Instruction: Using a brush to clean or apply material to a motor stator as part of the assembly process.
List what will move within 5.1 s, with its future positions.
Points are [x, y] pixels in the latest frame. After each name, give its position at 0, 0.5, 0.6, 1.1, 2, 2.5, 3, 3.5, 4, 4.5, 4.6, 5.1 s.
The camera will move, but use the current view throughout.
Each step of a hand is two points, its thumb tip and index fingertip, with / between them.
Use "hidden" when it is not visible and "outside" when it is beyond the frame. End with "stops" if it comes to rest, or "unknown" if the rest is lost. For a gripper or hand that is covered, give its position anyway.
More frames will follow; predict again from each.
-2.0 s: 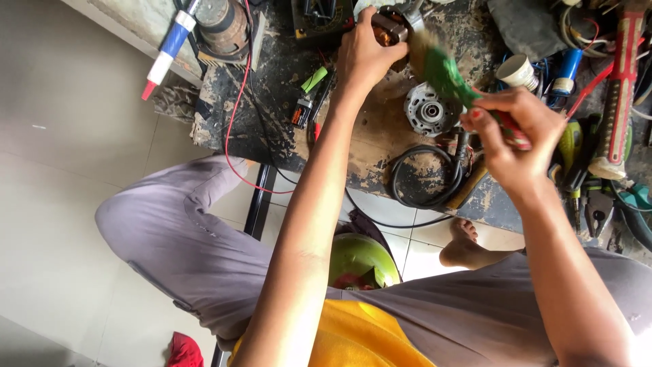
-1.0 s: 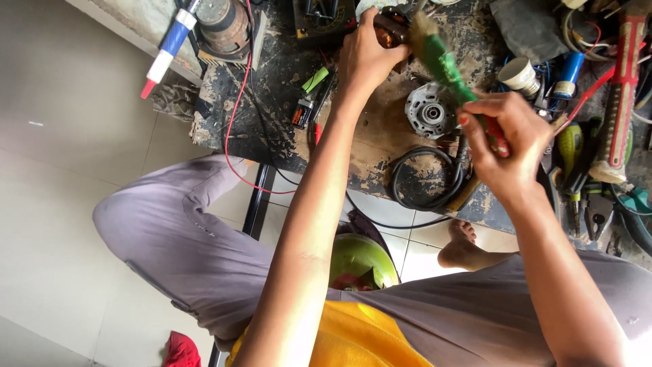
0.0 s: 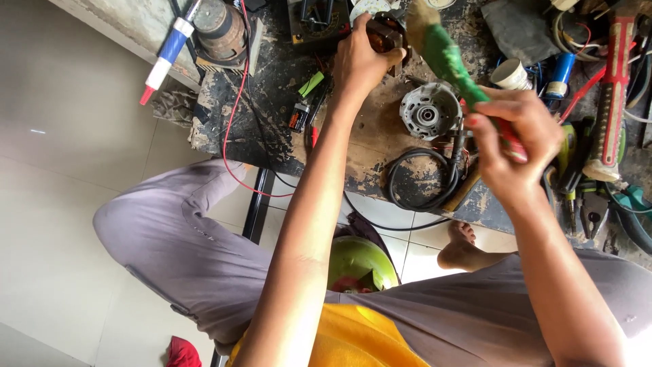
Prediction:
green and red paintbrush: [464, 84] [463, 101] [469, 88] [456, 91] [476, 84] [465, 84] [461, 91] [475, 84] [466, 81] [458, 85] [462, 91] [476, 78]
motor stator with copper coils and shaft: [387, 34] [389, 33] [386, 33] [390, 34] [389, 34] [388, 36] [387, 33] [384, 42] [391, 46] [386, 43] stops
left hand: [400, 55]/[372, 17] [400, 51]/[371, 18] [406, 51]/[368, 17] [403, 52]/[370, 18] [402, 54]/[370, 18] [402, 52]/[372, 18] [399, 53]/[370, 17] [389, 63]/[360, 26] [397, 72]/[364, 25] [399, 69]/[360, 13] [397, 69]/[357, 26] [391, 67]/[359, 32]
right hand: [474, 111]/[478, 116] [480, 112]/[482, 116] [487, 112]/[492, 115] [466, 111]/[469, 112] [489, 108]/[492, 109] [470, 111]/[474, 108] [476, 111]/[473, 112] [490, 113]/[491, 115] [472, 110]/[469, 116] [466, 110]/[468, 111] [472, 109]/[476, 112] [482, 106]/[487, 105]

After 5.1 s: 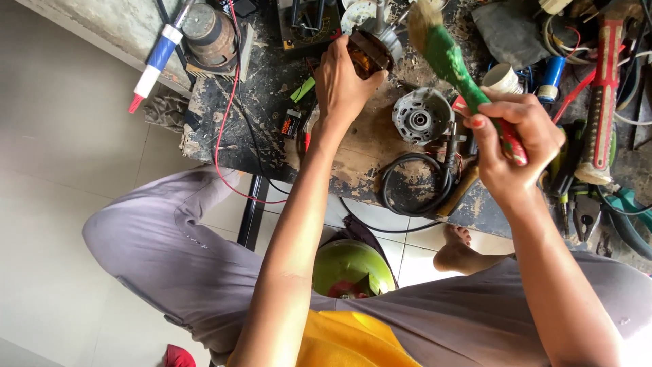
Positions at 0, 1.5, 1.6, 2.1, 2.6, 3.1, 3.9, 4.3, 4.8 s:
green and red paintbrush: [466, 86] [484, 78] [478, 84] [472, 98] [485, 89] [481, 90] [485, 90] [458, 118] [540, 77]
motor stator with copper coils and shaft: [373, 52] [388, 58] [393, 53] [402, 35] [393, 51] [398, 43] [405, 37] [404, 41] [413, 40]
left hand: [382, 72]/[349, 38] [399, 43]/[401, 38] [411, 45]/[413, 35] [408, 11]/[407, 10] [403, 1]/[393, 7] outside/[391, 5] outside outside [407, 2]/outside
right hand: [472, 114]/[477, 112] [493, 100]/[497, 108] [489, 104]/[490, 114] [491, 107]/[491, 111] [501, 107]/[507, 110] [496, 111]/[496, 118] [509, 104]/[512, 103] [490, 125]/[487, 137] [550, 95]/[551, 101]

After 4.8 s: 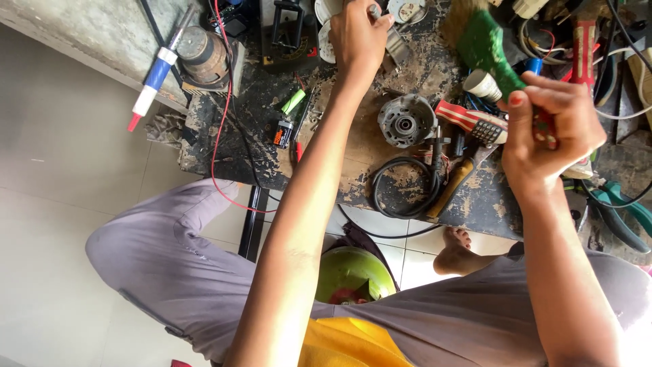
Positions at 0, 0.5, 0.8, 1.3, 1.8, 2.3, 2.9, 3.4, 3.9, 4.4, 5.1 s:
green and red paintbrush: [506, 77] [486, 70] [439, 80] [442, 83] [452, 77] [484, 69] [441, 87] [459, 95] [464, 74] [437, 84] [453, 73]
motor stator with copper coils and shaft: [394, 49] [393, 51] [386, 51] [387, 53] [380, 50] [386, 46] [384, 48] [385, 45] [388, 48] [384, 47] [390, 45]
left hand: [387, 14]/[376, 13] [389, 19]/[379, 16] [380, 33]/[374, 32] [381, 45]/[377, 41] [371, 17]/[361, 47] [374, 5]/[368, 20] outside/[369, 5] [371, 2]/outside outside [372, 1]/[372, 0] [372, 2]/[371, 3]
right hand: [517, 94]/[519, 100] [496, 96]/[494, 85] [451, 107]/[451, 101] [457, 110]/[458, 104] [475, 94]/[474, 90] [502, 84]/[505, 79] [466, 104]/[465, 101] [480, 107]/[476, 103] [478, 102]/[481, 104] [464, 112]/[458, 110] [471, 108]/[463, 110]

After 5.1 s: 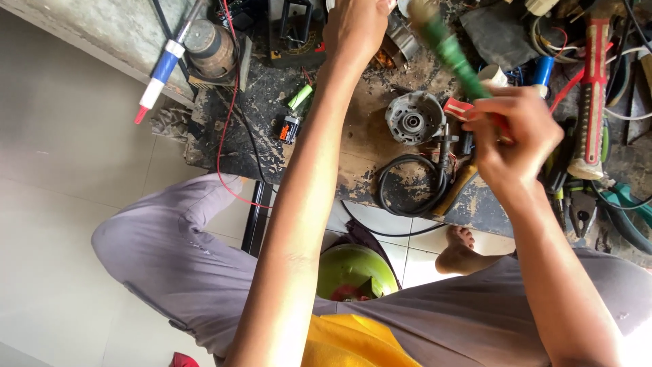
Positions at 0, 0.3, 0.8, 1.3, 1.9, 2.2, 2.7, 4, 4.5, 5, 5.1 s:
green and red paintbrush: [464, 73] [462, 76] [446, 87] [463, 88] [448, 91] [443, 89] [488, 70] [467, 87] [445, 96] [440, 93] [435, 101]
left hand: outside/[380, 2] outside/[379, 3] outside [383, 1]/[382, 3] outside outside [387, 2]/[383, 10] [387, 1]/[378, 15] [378, 1]/[374, 5] [387, 3]/[380, 9] [386, 3]/[380, 13]
right hand: [481, 109]/[473, 110] [480, 108]/[479, 114] [477, 117]/[462, 121] [483, 111]/[481, 117] [475, 114]/[466, 120] [472, 114]/[467, 119] [505, 99]/[500, 107] [501, 92]/[513, 97] [459, 114]/[466, 110] [442, 121]/[444, 113] [450, 124]/[443, 121]

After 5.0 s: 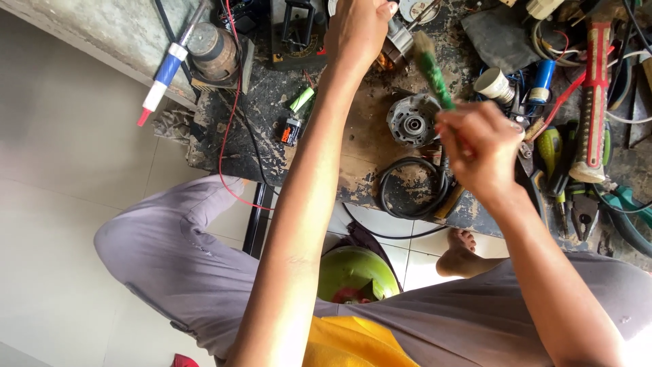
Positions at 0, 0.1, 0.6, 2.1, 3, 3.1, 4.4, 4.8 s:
green and red paintbrush: [442, 96] [437, 104] [444, 99] [442, 102] [437, 105] [428, 114] [435, 114] [485, 84]
left hand: [390, 6]/[382, 12] [389, 6]/[383, 16] [387, 5]/[379, 15] [389, 4]/[373, 28] [390, 4]/[382, 22] [388, 4]/[378, 26] [389, 6]/[382, 26] [390, 4]/[374, 28]
right hand: [444, 124]/[447, 115] [452, 127]/[445, 124] [455, 124]/[455, 122] [451, 124]/[452, 125] [454, 130]/[449, 130] [441, 136]/[443, 135] [448, 133]/[453, 132] [498, 101]/[496, 104]

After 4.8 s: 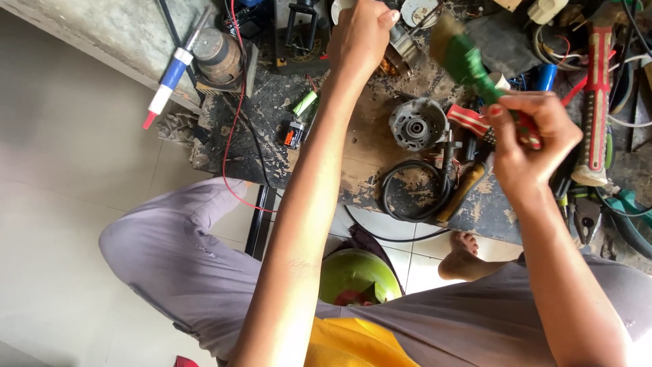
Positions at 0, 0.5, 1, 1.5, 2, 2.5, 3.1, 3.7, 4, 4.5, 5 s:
green and red paintbrush: [485, 88] [469, 95] [445, 109] [438, 115] [468, 99] [449, 111] [467, 94] [448, 104] [456, 103] [445, 109] [447, 107]
right hand: [499, 104]/[496, 107] [489, 107]/[489, 109] [471, 126]/[465, 128] [453, 130]/[457, 130] [485, 108]/[497, 115] [464, 124]/[474, 127] [471, 113]/[477, 116] [464, 119]/[472, 122] [461, 119]/[467, 121] [455, 124]/[460, 128] [461, 121]/[466, 125]

